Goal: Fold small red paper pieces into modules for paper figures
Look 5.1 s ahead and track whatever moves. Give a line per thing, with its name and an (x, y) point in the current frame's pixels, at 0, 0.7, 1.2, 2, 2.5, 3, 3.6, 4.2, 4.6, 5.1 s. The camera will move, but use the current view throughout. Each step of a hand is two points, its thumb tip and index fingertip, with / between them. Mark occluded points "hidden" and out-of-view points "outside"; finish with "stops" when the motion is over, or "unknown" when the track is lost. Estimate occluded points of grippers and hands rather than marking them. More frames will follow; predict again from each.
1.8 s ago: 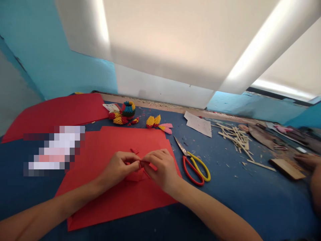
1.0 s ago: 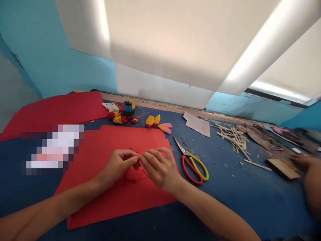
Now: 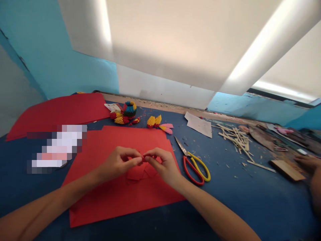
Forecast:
right hand: (145, 157)/(142, 158) (145, 160)/(143, 156) (145, 158)/(144, 161) (144, 161)/(142, 163) (143, 159)/(141, 161) (145, 159)/(141, 157) (145, 165)/(138, 159) (144, 160)/(144, 159) (143, 163)/(141, 160) (146, 163)/(141, 162)

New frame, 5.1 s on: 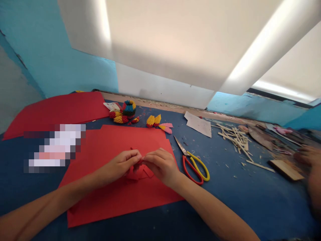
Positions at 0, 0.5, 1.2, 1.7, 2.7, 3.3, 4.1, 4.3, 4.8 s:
small folded red paper module: (140, 161) (143, 157) (148, 154) (147, 151) (146, 164) (147, 168) (146, 168) (146, 166) (146, 164)
narrow folded red paper module: (132, 149) (133, 149) (134, 150) (133, 148) (142, 164) (143, 169) (144, 168) stops
left hand: (142, 155)/(137, 166) (139, 160)/(142, 159) (133, 150)/(139, 145) (135, 150)/(139, 148) (140, 166)/(136, 164) (142, 170)/(142, 167) (143, 169)/(144, 165) (143, 167)/(144, 164) (143, 166)/(145, 163)
right hand: (145, 163)/(140, 161) (146, 159)/(142, 157) (147, 154)/(147, 153) (148, 151)/(151, 151) (149, 167)/(147, 168) (150, 170)/(148, 172) (149, 175)/(146, 178) (150, 172)/(147, 174) (151, 170)/(148, 172)

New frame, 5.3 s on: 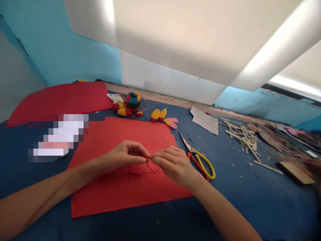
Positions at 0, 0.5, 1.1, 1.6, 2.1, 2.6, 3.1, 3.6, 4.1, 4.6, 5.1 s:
small folded red paper module: (150, 159) (151, 158) (151, 158) (151, 158) (150, 159) (150, 160) (149, 160) (149, 159) (148, 151) stops
narrow folded red paper module: (148, 159) (148, 160) (149, 159) (149, 159) (149, 159) (149, 161) (148, 161) (148, 160) (146, 151) stops
left hand: (147, 161)/(148, 158) (148, 161)/(149, 158) (151, 160)/(150, 157) (150, 159)/(150, 156) (150, 160)/(149, 157) (150, 162)/(149, 158) (150, 163)/(149, 159) (150, 161)/(148, 158) (146, 153)/(148, 150) (144, 156)/(147, 151) (143, 156)/(145, 152)
right hand: (156, 162)/(151, 163) (156, 163)/(153, 163) (156, 159)/(152, 162) (155, 163)/(153, 165) (157, 166)/(155, 169) (156, 163)/(153, 165) (156, 162)/(151, 166) (154, 160)/(151, 164) (150, 153)/(149, 156) (150, 151)/(149, 158) (148, 153)/(149, 161)

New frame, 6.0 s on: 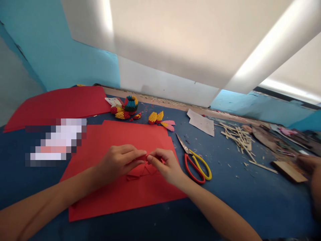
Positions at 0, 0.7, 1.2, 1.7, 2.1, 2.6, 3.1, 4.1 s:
small folded red paper module: (146, 157) (146, 156) (146, 158) (147, 160) (139, 149) hidden hidden hidden
narrow folded red paper module: (144, 157) (144, 156) (144, 159) (144, 160) (137, 148) hidden hidden hidden
small red paper rectangle: (135, 171) (135, 171) (135, 171) (135, 171) (135, 171) (136, 164) (140, 154) (145, 153)
left hand: (143, 160)/(145, 155) (142, 159)/(145, 155) (143, 161)/(145, 158) (145, 162)/(148, 159) (137, 149)/(141, 148) (137, 148)/(141, 145) (141, 148)/(143, 150) (142, 156)/(144, 159)
right hand: (147, 156)/(148, 164) (146, 153)/(147, 162) (146, 156)/(147, 166) (147, 159)/(149, 167) (144, 161)/(144, 155) (145, 163)/(143, 160) (151, 152)/(151, 152) (144, 153)/(145, 155)

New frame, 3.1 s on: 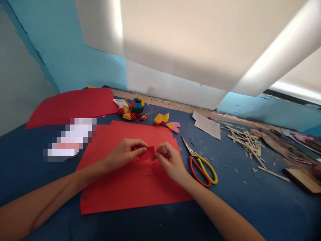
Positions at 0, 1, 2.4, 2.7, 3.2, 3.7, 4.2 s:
small red paper rectangle: (147, 154) (152, 154) (151, 155) (147, 159) (148, 158) (150, 159) (154, 155)
left hand: (146, 149)/(148, 151) (147, 156)/(149, 159) (150, 154)/(152, 158) (151, 157)/(148, 162) (147, 157)/(150, 161) (148, 162)/(148, 162) (147, 156)/(148, 158)
right hand: (156, 153)/(156, 153) (149, 154)/(150, 156) (156, 163)/(150, 164) (152, 167)/(148, 167) (152, 162)/(150, 162) (153, 162)/(151, 165) (151, 158)/(151, 154)

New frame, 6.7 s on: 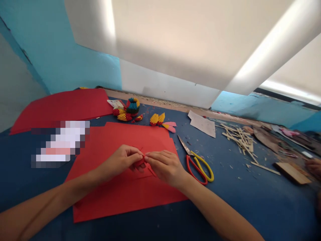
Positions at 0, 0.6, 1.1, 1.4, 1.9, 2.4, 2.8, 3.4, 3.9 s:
small red paper rectangle: (142, 161) (143, 160) (145, 162) (145, 160) (145, 157) (145, 155) (146, 154) (146, 157) (146, 153)
left hand: (143, 157)/(145, 165) (143, 158)/(144, 164) (143, 165)/(141, 176) (142, 157)/(142, 167) (143, 158)/(144, 165) (144, 157)/(144, 163) (145, 154)/(145, 160) (146, 152)/(145, 165) (146, 151)/(144, 156)
right hand: (150, 163)/(144, 160) (147, 160)/(144, 156) (145, 158)/(146, 148) (153, 159)/(148, 154) (149, 157)/(147, 158) (148, 154)/(147, 156) (148, 154)/(157, 151) (149, 158)/(148, 158) (148, 156)/(150, 146)

